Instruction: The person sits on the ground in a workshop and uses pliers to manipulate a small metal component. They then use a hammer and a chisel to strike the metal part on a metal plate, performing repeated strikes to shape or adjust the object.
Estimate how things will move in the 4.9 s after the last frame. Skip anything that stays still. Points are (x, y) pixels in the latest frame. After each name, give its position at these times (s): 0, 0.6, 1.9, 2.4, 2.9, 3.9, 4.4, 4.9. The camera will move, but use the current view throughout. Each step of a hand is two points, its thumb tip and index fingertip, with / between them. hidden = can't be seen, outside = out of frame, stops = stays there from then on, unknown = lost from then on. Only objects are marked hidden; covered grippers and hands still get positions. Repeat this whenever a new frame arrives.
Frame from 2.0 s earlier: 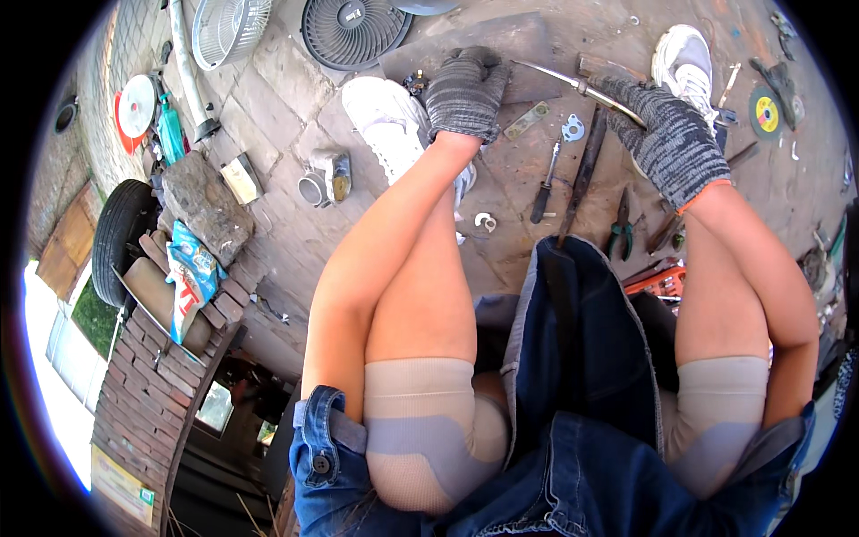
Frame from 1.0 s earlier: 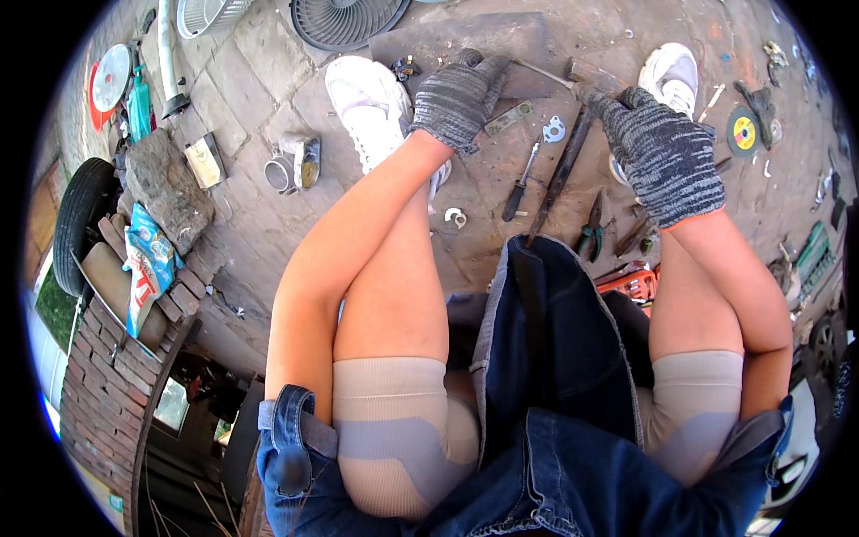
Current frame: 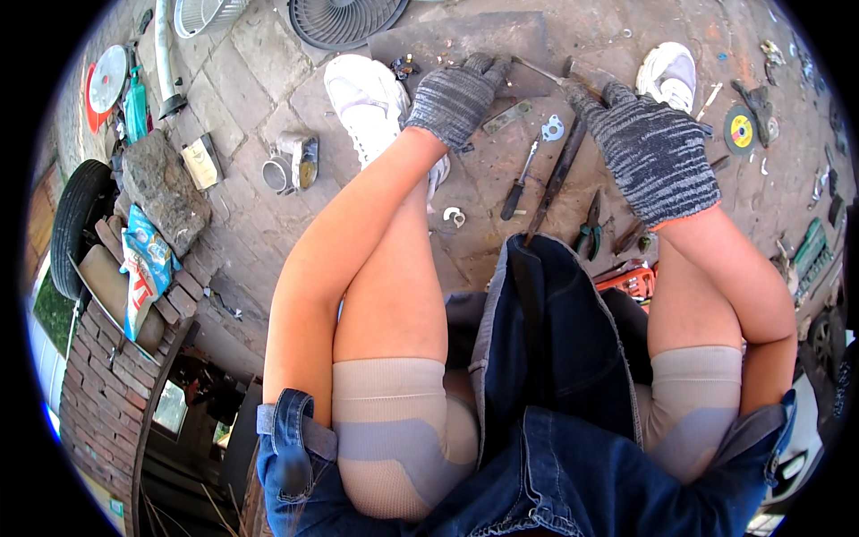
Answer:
large wooden-handled screwdriver (chisel): (569, 86) (557, 91) (566, 90) (565, 85) (530, 75) (579, 82) (567, 90) (563, 88)
small metal component: (513, 59) (500, 59) (503, 61) hidden hidden hidden (499, 61) (494, 58)
left hand: (496, 96)/(503, 60) (492, 98)/(487, 60) (487, 83)/(498, 65) (498, 100)/(502, 67) (494, 99)/(498, 66) (482, 79)/(489, 58) (485, 91)/(496, 63) (482, 102)/(493, 61)
right hand: (614, 124)/(595, 94) (598, 126)/(566, 93) (601, 118)/(591, 94) (606, 118)/(580, 88) (556, 101)/(552, 84) (610, 112)/(598, 81) (594, 115)/(582, 85) (591, 113)/(584, 85)

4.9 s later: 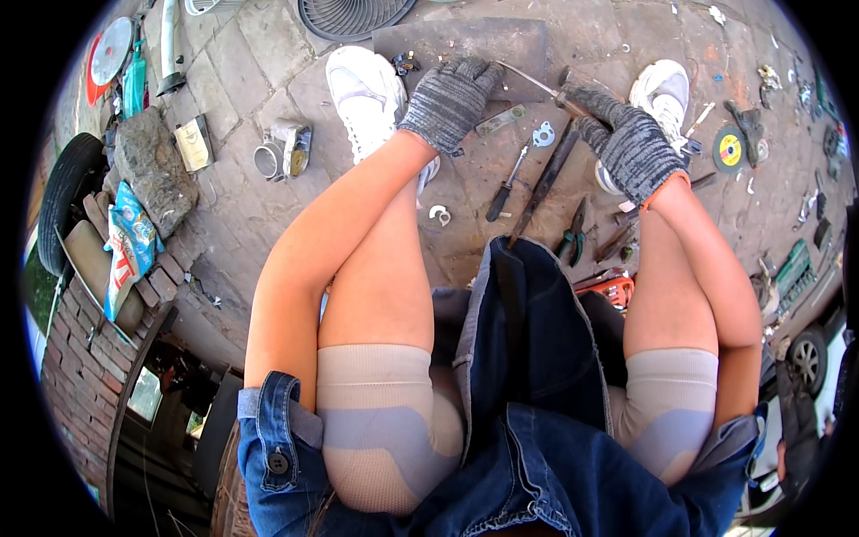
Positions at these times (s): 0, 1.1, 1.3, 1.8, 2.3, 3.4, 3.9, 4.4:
large wooden-handled screwdriver (chisel): (560, 97) (572, 115) (573, 118) (574, 87) (568, 45) stops
clear plastic bottle with metal scraps: hidden hidden hidden hidden hidden (725, 295) (725, 295) (742, 275)
small metal component: (495, 62) (507, 82) (508, 87) hidden hidden hidden hidden hidden
left hand: (479, 104)/(495, 65) (488, 98)/(497, 68) (492, 101)/(498, 73) (501, 87)/(498, 64) (482, 72)/(480, 61) (449, 73)/(456, 65) (447, 72)/(454, 64) (469, 79)/(475, 70)
right hand: (585, 122)/(580, 95) (589, 132)/(585, 112) (592, 141)/(592, 122) (607, 121)/(602, 90) (583, 79)/(579, 41) (730, 190)/(727, 188) (720, 320)/(709, 315) (737, 287)/(738, 290)

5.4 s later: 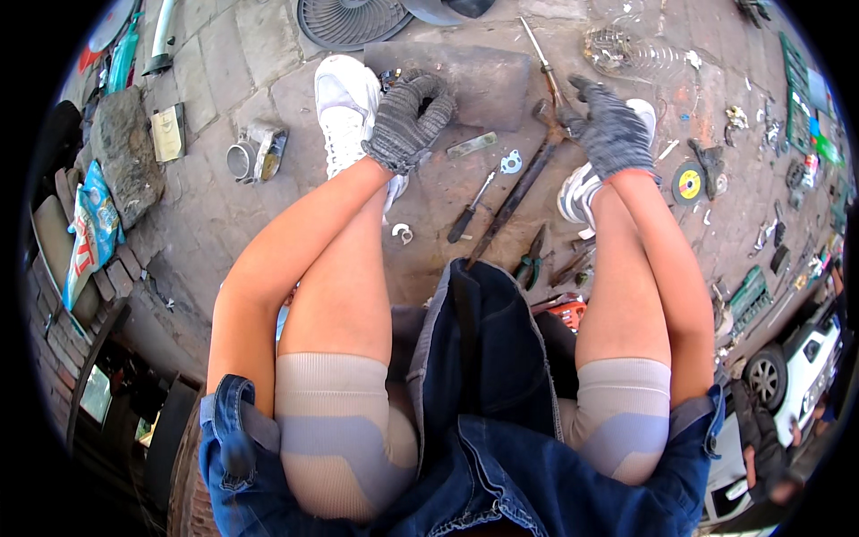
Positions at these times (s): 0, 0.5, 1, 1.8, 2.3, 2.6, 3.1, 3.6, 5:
large wooden-handled screwdriver (chisel): (549, 74) (583, 94) (549, 104) (532, 109) (527, 107) (522, 106) (501, 99) hidden (507, 114)
rusty sledgehammer: (529, 175) (529, 175) (529, 175) (529, 175) (529, 175) (529, 175) (529, 175) (529, 175) (590, 208)
left hand: (446, 102)/(447, 101) (432, 66)/(441, 65) (436, 61)/(444, 61) (456, 103)/(450, 86) (473, 94)/(468, 82) (478, 96)/(469, 78) (468, 113)/(467, 79) (497, 108)/(494, 68) (506, 122)/(514, 91)
right hand: (570, 106)/(578, 78) (613, 134)/(615, 108) (595, 143)/(600, 110) (568, 136)/(575, 109) (564, 137)/(569, 106) (561, 135)/(559, 103) (531, 117)/(523, 96) (446, 83)/(478, 39) (544, 245)/(524, 231)

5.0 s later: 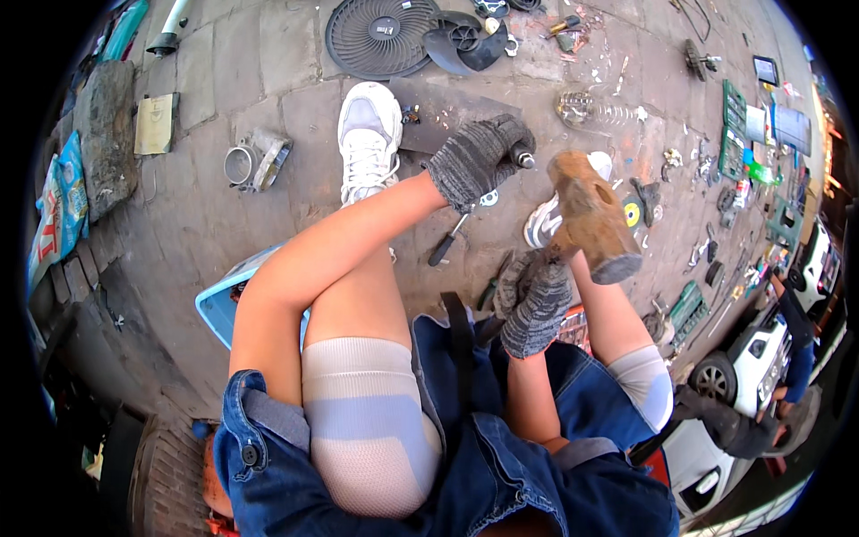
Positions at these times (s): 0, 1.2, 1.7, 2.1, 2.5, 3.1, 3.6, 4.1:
large wooden-handled screwdriver (chisel): (521, 157) (455, 106) (486, 94) (585, 107) (561, 174) (558, 167) (554, 164) (556, 179)
rusty sledgehammer: (580, 228) (514, 208) (513, 217) stops
left hand: (516, 163)/(527, 141) (438, 95)/(442, 82) (506, 111)/(506, 88) (448, 109)/(448, 95) (442, 122)/(449, 113) (440, 129)/(446, 114) (453, 138)/(453, 122) (454, 136)/(458, 125)
right hand: (544, 256)/(525, 247) (517, 200)/(519, 199) (477, 123)/(489, 110) (546, 110)/(540, 112) (537, 168)/(536, 154) (531, 164)/(532, 148) (530, 163)/(527, 147) (543, 169)/(534, 153)

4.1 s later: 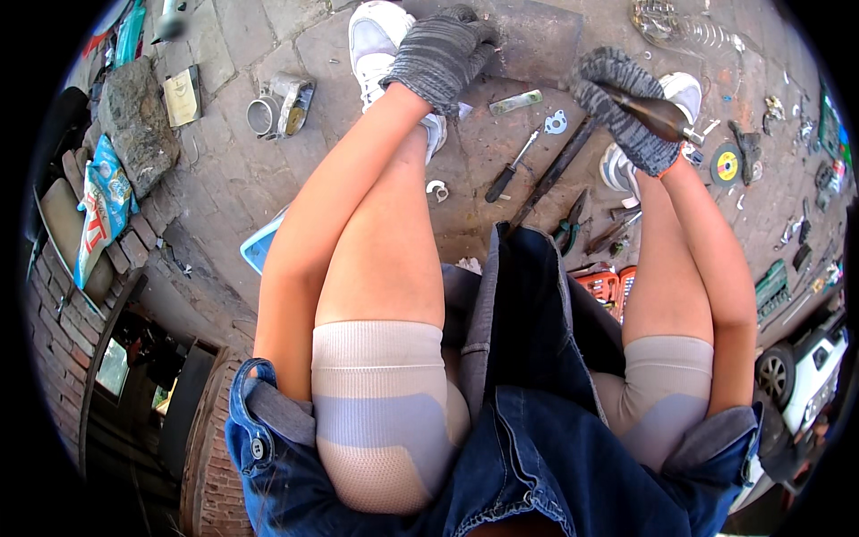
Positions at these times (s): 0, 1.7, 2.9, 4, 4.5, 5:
large wooden-handled screwdriver (chisel): (624, 102) (476, 177) (542, 175) (547, 158) (538, 142) (529, 127)
small metal component: hidden hidden (579, 115) (581, 111) (571, 113) (561, 80)
left hand: (485, 51)/(490, 36) (463, 174)/(466, 153) (541, 134)/(560, 113) (554, 133)/(559, 107) (559, 126)/(556, 104) (529, 78)/(538, 63)
right hand: (605, 87)/(592, 66) (499, 112)/(500, 96) (596, 129)/(591, 103) (596, 135)/(605, 105) (586, 128)/(588, 101) (528, 145)/(525, 112)

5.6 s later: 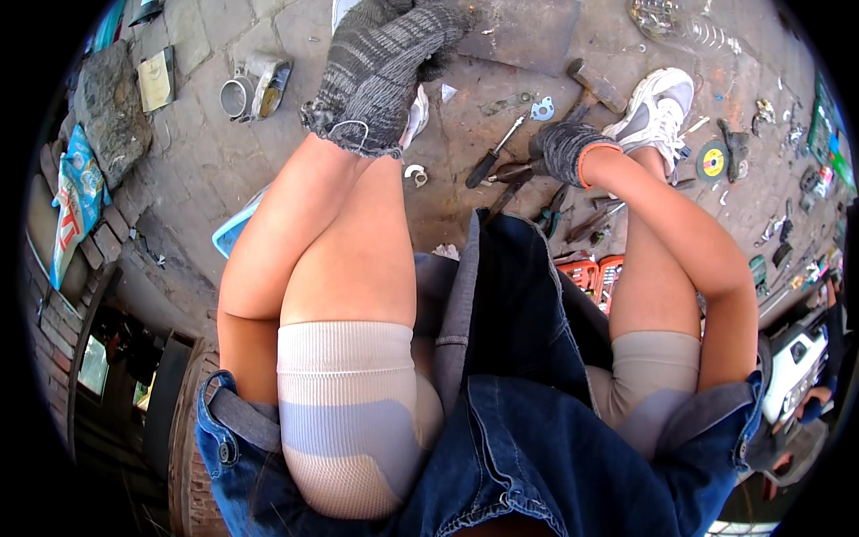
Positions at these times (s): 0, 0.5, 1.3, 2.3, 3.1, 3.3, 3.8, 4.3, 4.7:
large wooden-handled screwdriver (chisel): (521, 169) (602, 214) (602, 214) (602, 214) (602, 214) (602, 214) hidden hidden hidden
bent pick with yellow and black handle: hidden hidden (587, 301) (587, 301) (586, 305) (661, 437) outside outside outside
left hand: (454, 10)/(453, 8) (502, 124)/(492, 111) (696, 419)/(737, 419) outside outside/(583, 531) outside outside outside outside
right hand: (546, 161)/(544, 151) (511, 134)/(506, 118) (683, 465)/(707, 389) (545, 234)/(546, 230) (608, 291)/(601, 289) (671, 393)/(673, 384) outside outside/(599, 528) outside/(603, 522)

